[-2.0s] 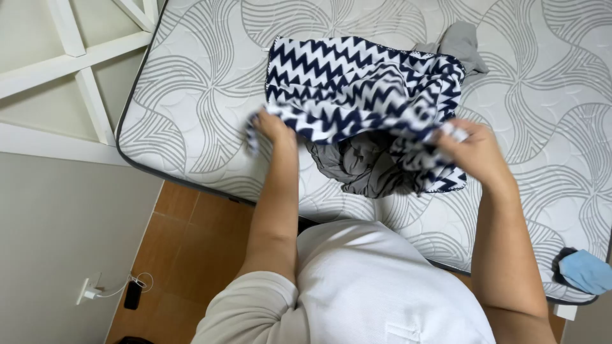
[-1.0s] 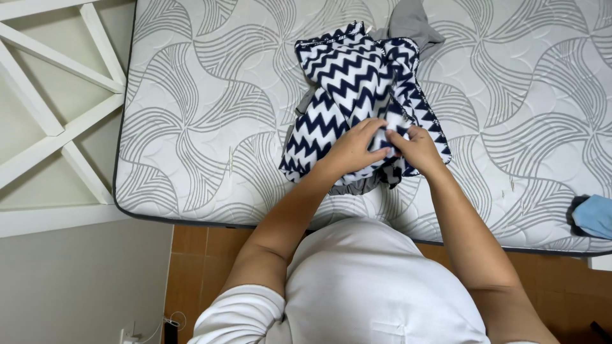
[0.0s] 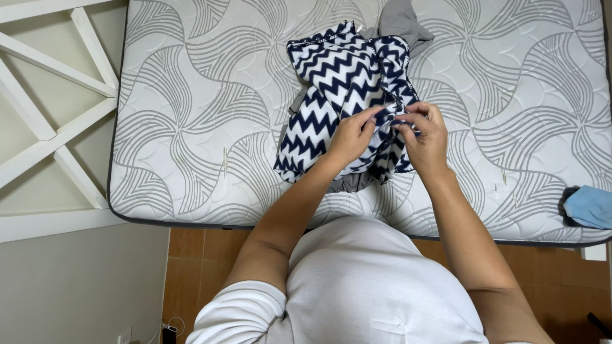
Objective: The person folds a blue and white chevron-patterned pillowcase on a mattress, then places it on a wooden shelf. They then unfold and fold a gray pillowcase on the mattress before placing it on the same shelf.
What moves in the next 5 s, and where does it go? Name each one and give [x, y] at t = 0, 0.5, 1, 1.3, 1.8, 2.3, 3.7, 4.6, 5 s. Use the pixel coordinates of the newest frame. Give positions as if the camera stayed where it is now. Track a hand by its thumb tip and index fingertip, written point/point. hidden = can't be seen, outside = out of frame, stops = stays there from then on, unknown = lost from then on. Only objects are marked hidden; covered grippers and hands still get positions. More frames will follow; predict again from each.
navy and white chevron pillowcase: [349, 98] [350, 99] [364, 95] [383, 104] [394, 117] [469, 123] [604, 188] outside [566, 88]
left hand: [375, 120]/[383, 105] [377, 125]/[383, 115] [387, 125]/[384, 115] [400, 116]/[405, 108] [401, 140]/[398, 125] [392, 146]/[395, 135] [508, 177]/[506, 160] outside [480, 6]/outside
right hand: [394, 128]/[395, 119] [393, 123]/[396, 116] [414, 106]/[416, 103] [443, 118]/[448, 81] [454, 102]/[450, 99] outside outside outside outside

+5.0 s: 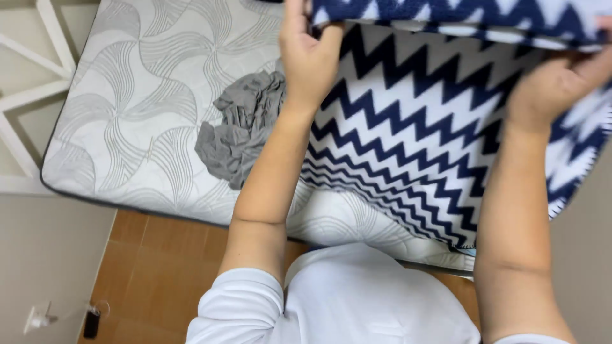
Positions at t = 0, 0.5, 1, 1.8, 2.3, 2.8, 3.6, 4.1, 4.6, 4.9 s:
navy and white chevron pillowcase: [426, 110] [416, 59] [406, 82] [414, 87] [432, 84] [436, 108] [438, 156] [449, 163] [441, 120] [433, 111]
left hand: [335, 19]/outside outside [333, 123]/[318, 110] [343, 114]/[337, 115] [393, 113]/[403, 119] [397, 123]/[420, 125] [358, 194]/[368, 194] [353, 186]/[347, 182] [364, 133]/[369, 134] [360, 109]/[365, 109]
right hand: [578, 45]/[583, 30] outside [409, 143]/[415, 140] [398, 174]/[399, 187] [444, 148]/[405, 149] [489, 179]/[458, 149] [505, 203]/[500, 195] [550, 219]/[554, 215] [552, 172]/[546, 171] [539, 131]/[527, 132]

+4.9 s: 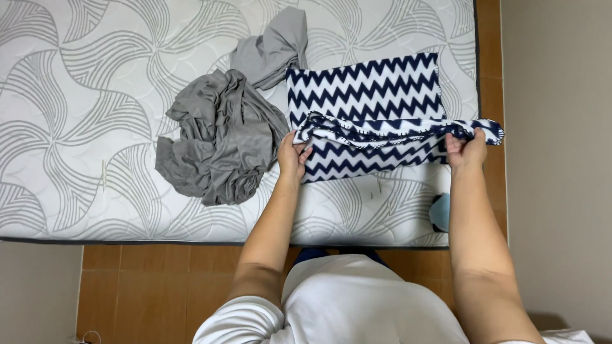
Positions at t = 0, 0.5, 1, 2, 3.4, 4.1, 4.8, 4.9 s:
navy and white chevron pillowcase: [371, 119] [380, 116] [365, 113] [353, 116] [381, 93] [406, 85] [455, 210] [450, 224]
left hand: [293, 133]/[299, 129] [304, 104]/[304, 100] [382, 134]/[377, 130] [322, 171]/[315, 165] [370, 156]/[363, 143] [419, 132]/[393, 123] [442, 220]/[439, 183] [436, 217]/[428, 184]
right hand: [478, 126]/[467, 126] [463, 85]/[453, 85] [440, 138]/[457, 136] [375, 168]/[368, 155] [389, 160]/[384, 144] [417, 139]/[433, 118] [495, 204]/[498, 170] [504, 210]/[520, 179]

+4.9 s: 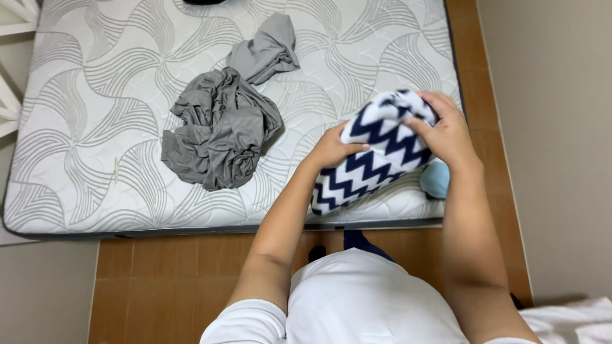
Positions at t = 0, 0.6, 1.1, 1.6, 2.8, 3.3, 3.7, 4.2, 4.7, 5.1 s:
navy and white chevron pillowcase: [378, 151] [410, 171] [461, 202] [420, 215] [195, 289] outside outside outside outside outside
left hand: [367, 149]/[362, 127] [393, 154]/[400, 143] [432, 243]/[427, 192] [398, 270]/[385, 221] outside outside outside outside outside outside
right hand: [409, 126]/[413, 98] [428, 206]/[419, 187] [484, 246]/[472, 222] [459, 260]/[435, 236] [195, 324]/[202, 326] outside outside outside outside outside

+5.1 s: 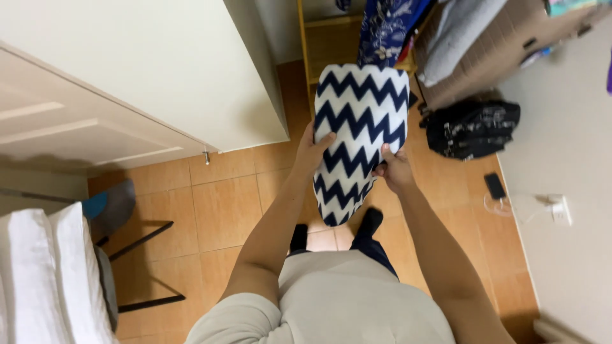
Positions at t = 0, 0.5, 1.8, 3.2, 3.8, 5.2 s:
navy and white chevron pillowcase: [359, 134] [386, 100] outside [352, 79] [352, 79] hidden
left hand: [334, 134]/[324, 117] [373, 122]/[357, 105] outside [362, 114]/[352, 106] [331, 294]/[318, 290] outside
right hand: [384, 143]/[381, 141] [416, 97]/[416, 91] outside [347, 106]/[337, 101] [311, 257]/[296, 256] outside

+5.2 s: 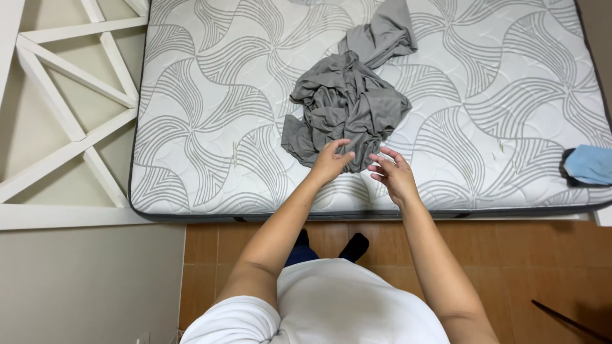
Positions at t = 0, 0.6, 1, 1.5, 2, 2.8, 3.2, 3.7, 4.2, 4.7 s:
large crumpled gray cloth: [346, 110] [352, 112] [349, 104] [344, 110] [346, 94] [352, 102] [347, 111] [345, 84] [344, 107] [349, 113]
left hand: [353, 154]/[348, 141] [339, 129]/[337, 119] [356, 114]/[363, 115] [340, 77]/[346, 72] [333, 75]/[336, 73] [331, 77]/[322, 48] [335, 76]/[336, 62] [275, 51]/[268, 41] [333, 87]/[337, 71] [331, 84]/[333, 80]
right hand: [381, 158]/[383, 149] [364, 139]/[366, 134] [366, 149]/[371, 145] [373, 107]/[375, 95] [373, 59]/[382, 48] [381, 70]/[389, 57] [351, 100]/[366, 73] [425, 94]/[417, 84] [379, 78]/[378, 71] [408, 73]/[421, 48]

